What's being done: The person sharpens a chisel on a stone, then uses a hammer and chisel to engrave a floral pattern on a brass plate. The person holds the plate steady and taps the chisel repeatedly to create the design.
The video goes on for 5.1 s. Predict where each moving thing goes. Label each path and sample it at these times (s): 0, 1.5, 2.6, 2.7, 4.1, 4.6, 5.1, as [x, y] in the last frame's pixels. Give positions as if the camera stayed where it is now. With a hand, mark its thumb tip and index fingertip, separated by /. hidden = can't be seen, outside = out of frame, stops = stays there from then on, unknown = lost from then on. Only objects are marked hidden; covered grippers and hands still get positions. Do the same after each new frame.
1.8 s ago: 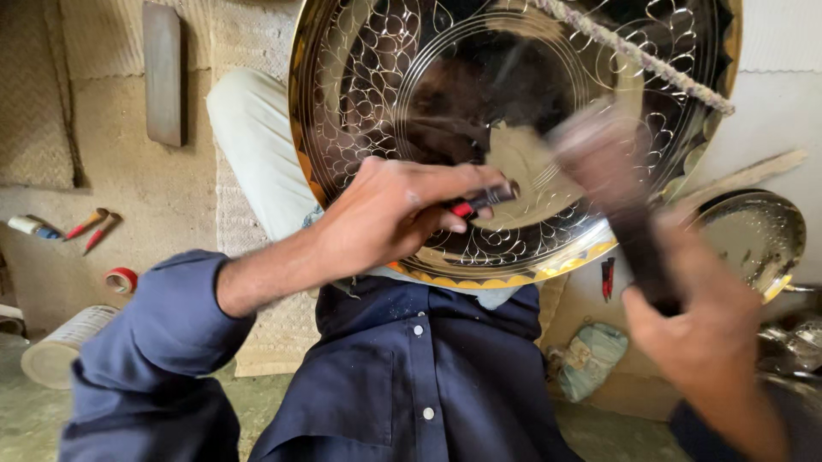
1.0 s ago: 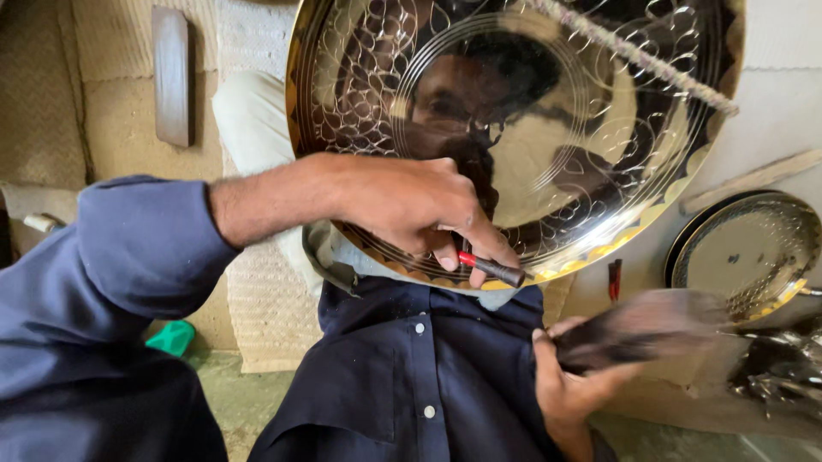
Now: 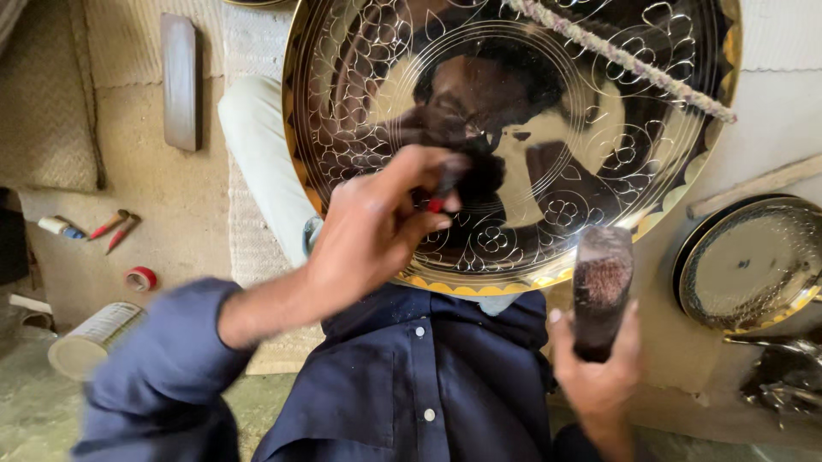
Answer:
small chisel with red band: [443, 190] [498, 261] [500, 250] [496, 242] [504, 232] [513, 269] [506, 267]
dark wooden mallet block: [601, 291] [643, 316] [644, 306] [577, 282] [618, 257] [688, 353] [569, 312]
left hand: [437, 217]/[459, 164] [459, 263]/[522, 252] [468, 253]/[531, 236] [450, 233]/[513, 216] [468, 240]/[516, 221] [471, 252]/[548, 271] [467, 251]/[539, 267]
right hand: [557, 316]/[631, 295] [562, 337]/[609, 308] [578, 332]/[659, 299] [582, 330]/[639, 286] [620, 323]/[653, 260] [587, 336]/[707, 343] [555, 323]/[601, 321]

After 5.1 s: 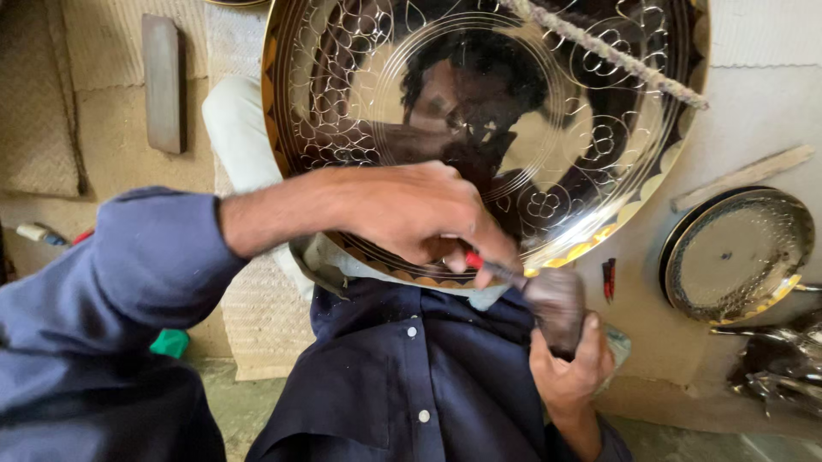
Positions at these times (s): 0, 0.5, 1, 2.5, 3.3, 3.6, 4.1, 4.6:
small chisel with red band: [493, 268] [463, 190] [477, 207] [453, 187] [499, 229] [506, 251] [511, 226] [506, 256]
dark wooden mallet block: [557, 312] [630, 289] [709, 315] [574, 168] [628, 245] [711, 338] [634, 282] [641, 329]
left hand: [455, 253]/[525, 268] [446, 208]/[485, 158] [452, 228]/[499, 183] [452, 204]/[461, 159] [463, 219]/[532, 214] [453, 232]/[547, 240] [483, 224]/[554, 217] [466, 240]/[540, 259]
right hand: [544, 323]/[588, 320] [554, 286]/[591, 264] [639, 296]/[776, 286] [645, 258]/[614, 166] [604, 297]/[664, 244] [611, 313]/[738, 313] [582, 315]/[663, 291] [590, 315]/[606, 319]

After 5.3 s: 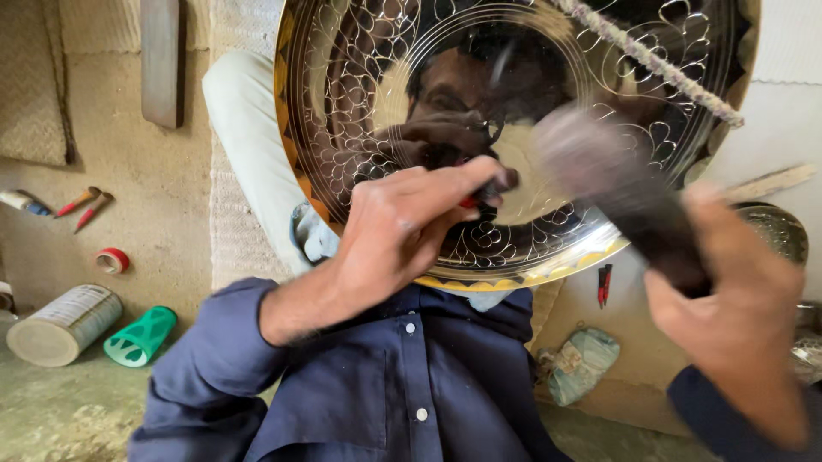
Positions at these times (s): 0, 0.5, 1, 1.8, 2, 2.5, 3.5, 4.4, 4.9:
small chisel with red band: [485, 191] [438, 177] [455, 175] [516, 250] [511, 255] [511, 227] [445, 195] [491, 212] [520, 258]
dark wooden mallet block: [623, 196] [599, 126] [649, 152] [626, 303] [577, 295] [639, 296] [599, 179] [598, 219] [651, 295]
left hand: [450, 200]/[496, 161] [439, 202]/[437, 146] [461, 197]/[463, 143] [470, 233]/[545, 246] [468, 243]/[535, 256] [475, 225]/[546, 208] [451, 218]/[444, 168] [470, 229]/[508, 178] [469, 262]/[554, 246]
right hand: [656, 261]/[705, 183] [659, 219]/[640, 118] [675, 246]/[722, 170] [580, 301]/[618, 288] [565, 303]/[609, 309] [610, 304]/[673, 289] [673, 253]/[661, 171] [656, 286]/[670, 198] [576, 328]/[616, 307]

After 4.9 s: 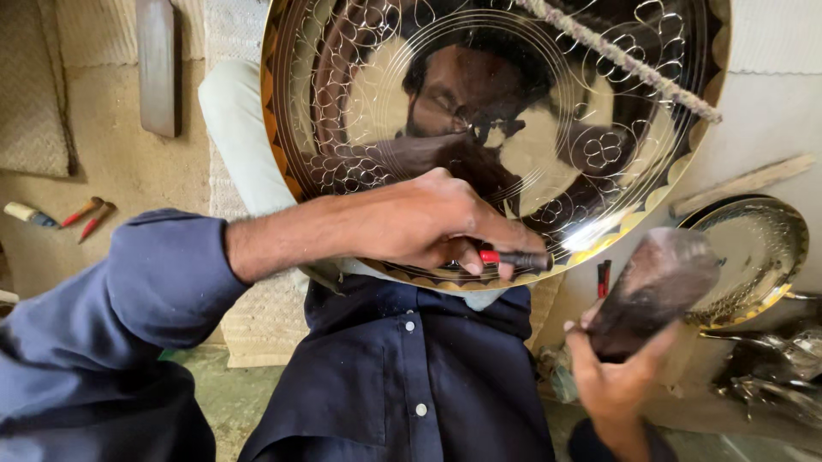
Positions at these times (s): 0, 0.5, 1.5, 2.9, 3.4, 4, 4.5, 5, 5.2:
small chisel with red band: [512, 259] [514, 269] [499, 236] [512, 242] [517, 265] [520, 242] [517, 244] [502, 206] [497, 205]
dark wooden mallet block: [649, 294] [609, 313] [575, 267] [595, 263] [691, 344] [727, 356] [682, 289] [733, 301] [623, 211]
left hand: [463, 264]/[546, 247] [481, 270]/[554, 265] [452, 233]/[521, 211] [465, 234]/[537, 233] [467, 241]/[546, 269] [465, 220]/[540, 232] [464, 226]/[541, 237] [460, 216]/[513, 182] [457, 217]/[508, 182]
right hand: [574, 328]/[613, 307] [562, 334]/[649, 322] [587, 321]/[630, 291] [611, 312]/[656, 276] [600, 328]/[719, 343] [659, 322]/[806, 365] [592, 303]/[678, 265] [658, 281]/[710, 270] [637, 273]/[656, 219]

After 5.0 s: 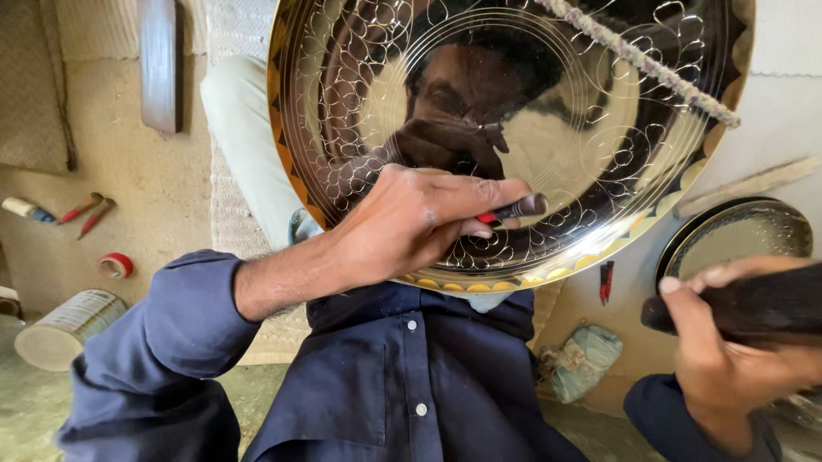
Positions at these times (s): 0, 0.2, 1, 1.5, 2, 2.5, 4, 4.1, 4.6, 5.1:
small chisel with red band: [509, 210] [504, 210] [451, 183] [511, 207] [531, 229] [522, 246] [461, 167] [459, 178] [459, 175] [552, 137]
dark wooden mallet block: [745, 308] [633, 215] [577, 174] [667, 229] [638, 263] [621, 292] [702, 138] [582, 177] [601, 171] [669, 266]
left hand: [466, 220]/[521, 187] [462, 221]/[515, 187] [457, 202]/[456, 162] [481, 216]/[534, 192] [479, 207]/[549, 222] [491, 242]/[563, 246] [453, 187]/[467, 150] [453, 191]/[471, 149] [460, 185]/[479, 148] [530, 176]/[577, 99]
right hand: [667, 286]/[721, 275] [646, 278]/[668, 225] [691, 257]/[700, 190] [651, 279]/[705, 232] [610, 301]/[681, 273] [592, 305]/[667, 310] [660, 227]/[717, 137] [668, 231]/[660, 157] [665, 240]/[674, 174] [562, 250]/[645, 241]

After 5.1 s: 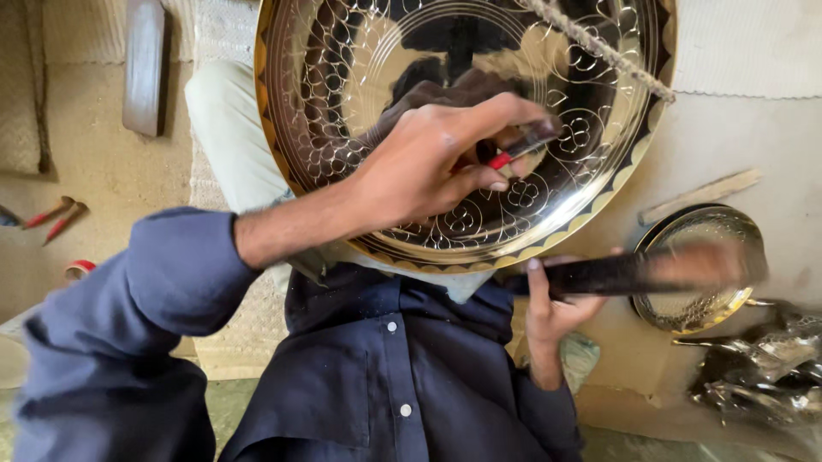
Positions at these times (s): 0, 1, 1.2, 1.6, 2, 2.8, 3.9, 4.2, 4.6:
small chisel with red band: [523, 145] [538, 190] [538, 200] [539, 226] [530, 240] [511, 174] [512, 179] [525, 220] [522, 248]
dark wooden mallet block: [636, 272] [644, 226] [632, 228] [611, 266] [596, 276] [609, 173] [707, 285] [620, 250] [635, 301]
left hand: [505, 183]/[543, 110] [485, 187]/[566, 163] [492, 196]/[582, 177] [500, 227]/[584, 222] [491, 244]/[552, 255] [469, 183]/[519, 145] [491, 202]/[524, 153] [479, 215]/[560, 205] [473, 238]/[557, 242]
right hand: [537, 260]/[613, 250] [621, 276]/[655, 255] [606, 274]/[668, 243] [575, 293]/[638, 290] [558, 291]/[627, 297] [624, 250]/[661, 180] [660, 267]/[748, 239] [596, 284]/[670, 261] [559, 296]/[650, 300]

